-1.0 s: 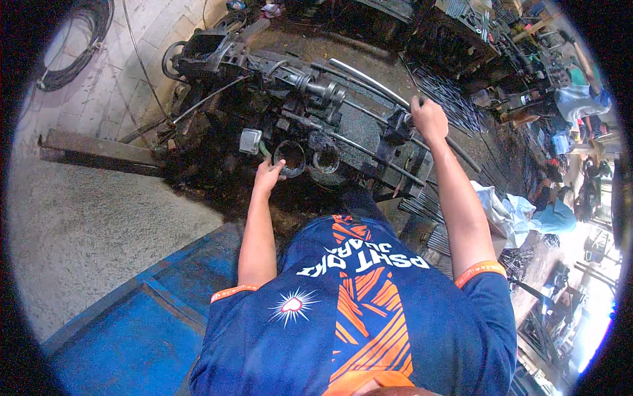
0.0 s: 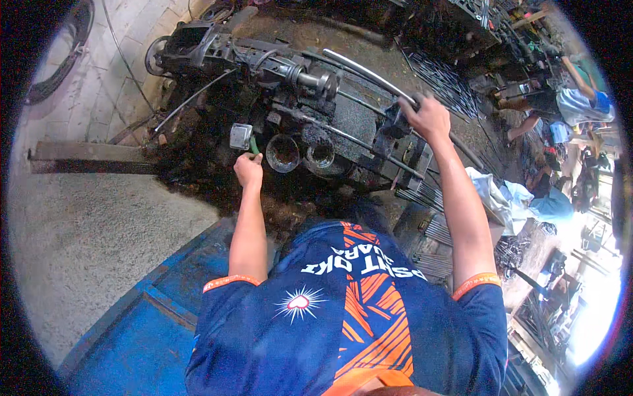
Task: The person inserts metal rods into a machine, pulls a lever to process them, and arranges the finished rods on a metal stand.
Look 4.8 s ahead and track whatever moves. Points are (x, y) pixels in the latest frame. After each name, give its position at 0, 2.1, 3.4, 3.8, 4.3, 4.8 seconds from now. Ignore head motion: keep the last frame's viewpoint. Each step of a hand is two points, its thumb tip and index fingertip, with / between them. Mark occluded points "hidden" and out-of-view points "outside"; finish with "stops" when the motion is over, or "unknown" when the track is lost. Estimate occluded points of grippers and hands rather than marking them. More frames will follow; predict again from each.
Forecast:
long silver clamp handle bar: (409, 101) (408, 115) (447, 127) stops
steel rod workpiece: (381, 113) (411, 152) (451, 184) (460, 150) (446, 149) (436, 155)
left hand: (260, 155)/(255, 156) (464, 93)/(439, 86) (446, 192)/(440, 194) (468, 175)/(462, 173) (430, 154)/(425, 148) (372, 138)/(370, 136)
right hand: (407, 100)/(418, 99) (423, 157)/(420, 152) (472, 210)/(466, 212) (469, 178)/(462, 170) (457, 148)/(450, 147) (444, 152)/(440, 151)

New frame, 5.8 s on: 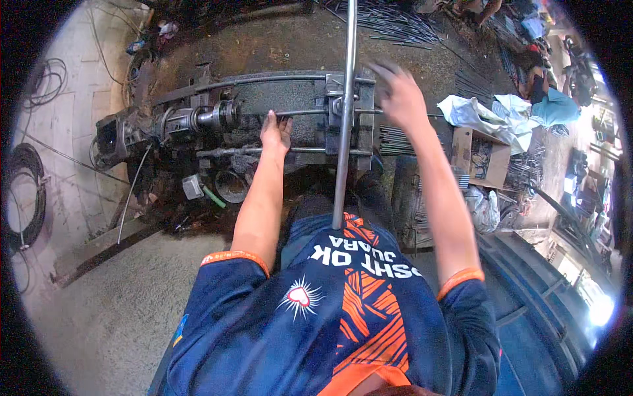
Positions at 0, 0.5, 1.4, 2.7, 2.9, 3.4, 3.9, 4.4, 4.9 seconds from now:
long silver clamp handle bar: (347, 109) (357, 111) (339, 121) (338, 99) (332, 99) (320, 99) (310, 106) (267, 106) (267, 106)
thin metal lever rod: (131, 192) (131, 192) (131, 192) (131, 192) (131, 192) (131, 192) (131, 192) (138, 194) (124, 179)
left hand: (270, 113)/(273, 112) (269, 106)/(275, 105) (273, 105)/(279, 103) (252, 94)/(252, 88) (253, 93)/(252, 87) (255, 97)/(253, 91) (228, 188)/(219, 184) (141, 183)/(135, 182) (94, 169)/(95, 166)
right hand: (379, 93)/(374, 73) (377, 70)/(368, 58) (371, 189)/(366, 176) (409, 99)/(417, 111) (410, 100)/(421, 111) (351, 93)/(358, 86) (247, 124)/(229, 103) (143, 162)/(149, 170) (122, 154)/(125, 147)

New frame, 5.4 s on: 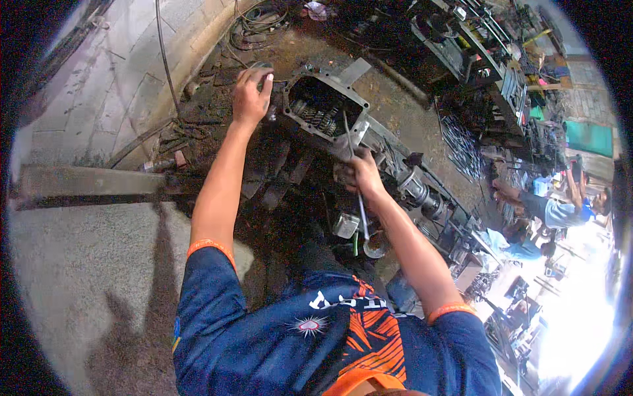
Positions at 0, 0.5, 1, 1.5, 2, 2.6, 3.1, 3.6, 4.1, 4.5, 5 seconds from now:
green switch lever: (356, 244) (356, 244) (356, 244) (356, 244) (356, 244) (356, 244) (356, 244) (359, 229) hidden hidden hidden
thin metal lever rod: (356, 178) (363, 110) (364, 88) (401, 219) (389, 234) (380, 225) (382, 232) stops
left hand: (271, 76)/(269, 70) (275, 61)/(273, 55) (270, 70)/(266, 56) (265, 103)/(254, 81) (380, 213)/(385, 204) (374, 206)/(384, 190) (374, 233)/(365, 217) (353, 227)/(342, 228) (431, 168)/(414, 165) (432, 158)/(414, 158) (432, 157)/(416, 160)
right hand: (348, 156)/(348, 151) (376, 120)/(375, 121) (377, 99)/(372, 94) (398, 222)/(397, 212) (381, 230)/(380, 220) (379, 201)/(373, 197) (436, 255)/(435, 247) (472, 229)/(470, 225) (476, 230)/(472, 224) (469, 229)/(469, 224) (471, 226)/(468, 223)

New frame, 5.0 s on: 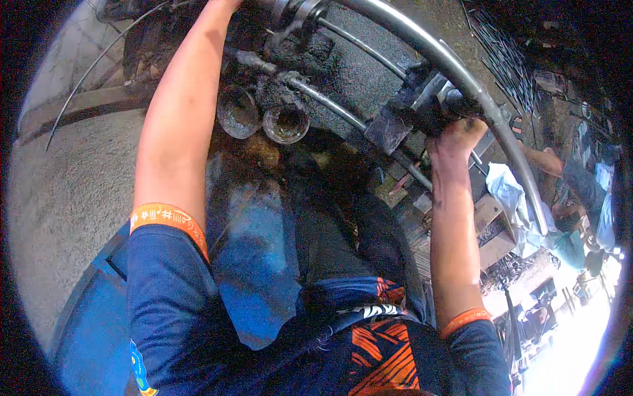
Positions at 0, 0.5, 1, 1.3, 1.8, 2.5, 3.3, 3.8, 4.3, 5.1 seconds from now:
long silver clamp handle bar: (462, 79) (462, 79) (462, 79) (462, 79) (462, 79) (462, 79) (442, 73) (438, 68) (440, 69) (435, 66)
small dark oil brush: hidden hidden hidden hidden (400, 169) (363, 95) (344, 70) (342, 81) (346, 76) (350, 73)
left hand: outside outside outside outside (233, 72)/(230, 57) (228, 111)/(209, 95) outside outside stops
right hand: (464, 85)/(456, 78) (468, 82)/(460, 74) (458, 108)/(462, 101) (396, 186)/(406, 173) (382, 169)/(393, 164) (358, 98)/(371, 78) (334, 106)/(348, 70) (331, 115)/(345, 80) (333, 112)/(350, 74) (339, 112)/(354, 76)

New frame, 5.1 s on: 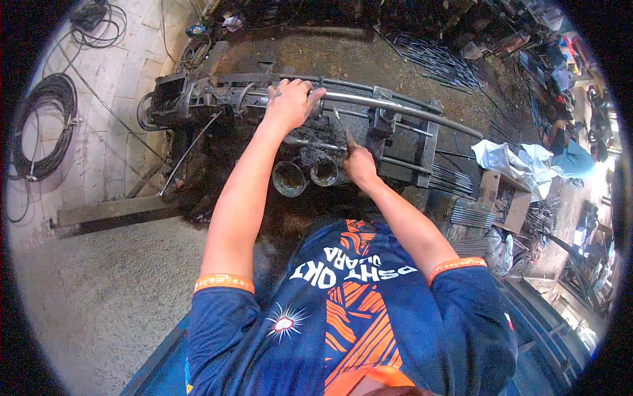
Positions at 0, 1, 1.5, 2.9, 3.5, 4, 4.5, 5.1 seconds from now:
long silver clamp handle bar: (385, 105) (389, 99) (387, 92) (375, 100) (374, 98) (376, 97) (380, 96) (384, 99)
small dark oil brush: (345, 133) (409, 176) hidden hidden hidden hidden hidden hidden
left hand: (324, 94)/(309, 90) (275, 177)/(260, 163) (281, 188)/(266, 178) (269, 186)/(266, 184) (273, 191)/(265, 189) (276, 187)/(266, 183) (278, 189)/(267, 184) (277, 189)/(273, 190)
right hand: (349, 157)/(348, 133) (397, 187)/(405, 171) (362, 85)/(367, 81) (369, 91)/(387, 97) (368, 90)/(383, 92) (368, 90)/(384, 91) (370, 89)/(384, 95) (374, 88)/(386, 96)

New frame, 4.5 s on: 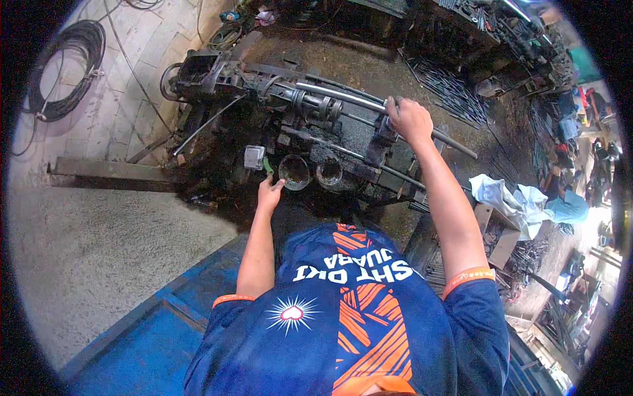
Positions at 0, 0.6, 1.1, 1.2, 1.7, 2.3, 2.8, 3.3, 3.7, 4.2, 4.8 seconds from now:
long silver clamp handle bar: (394, 112) (397, 115) (393, 114) (393, 113) (390, 112) (389, 111) (388, 111) (385, 110) (382, 110) stops
left hand: (283, 179)/(272, 173) (282, 179)/(278, 179) (282, 176)/(276, 183) (283, 177)/(276, 184) (282, 176)/(276, 183) (283, 176)/(277, 184) (283, 177)/(278, 184) (280, 175)/(279, 181) (279, 177)/(278, 182) (279, 179)/(275, 179) (278, 178)/(278, 185)
right hand: (389, 101)/(399, 109) (392, 101)/(401, 111) (389, 102)/(398, 109) (389, 101)/(399, 109) (387, 100)/(397, 109) (386, 100)/(397, 108) (386, 100)/(395, 109) (384, 98)/(393, 107) (382, 99)/(392, 107) (381, 98)/(388, 104) (381, 97)/(387, 102)

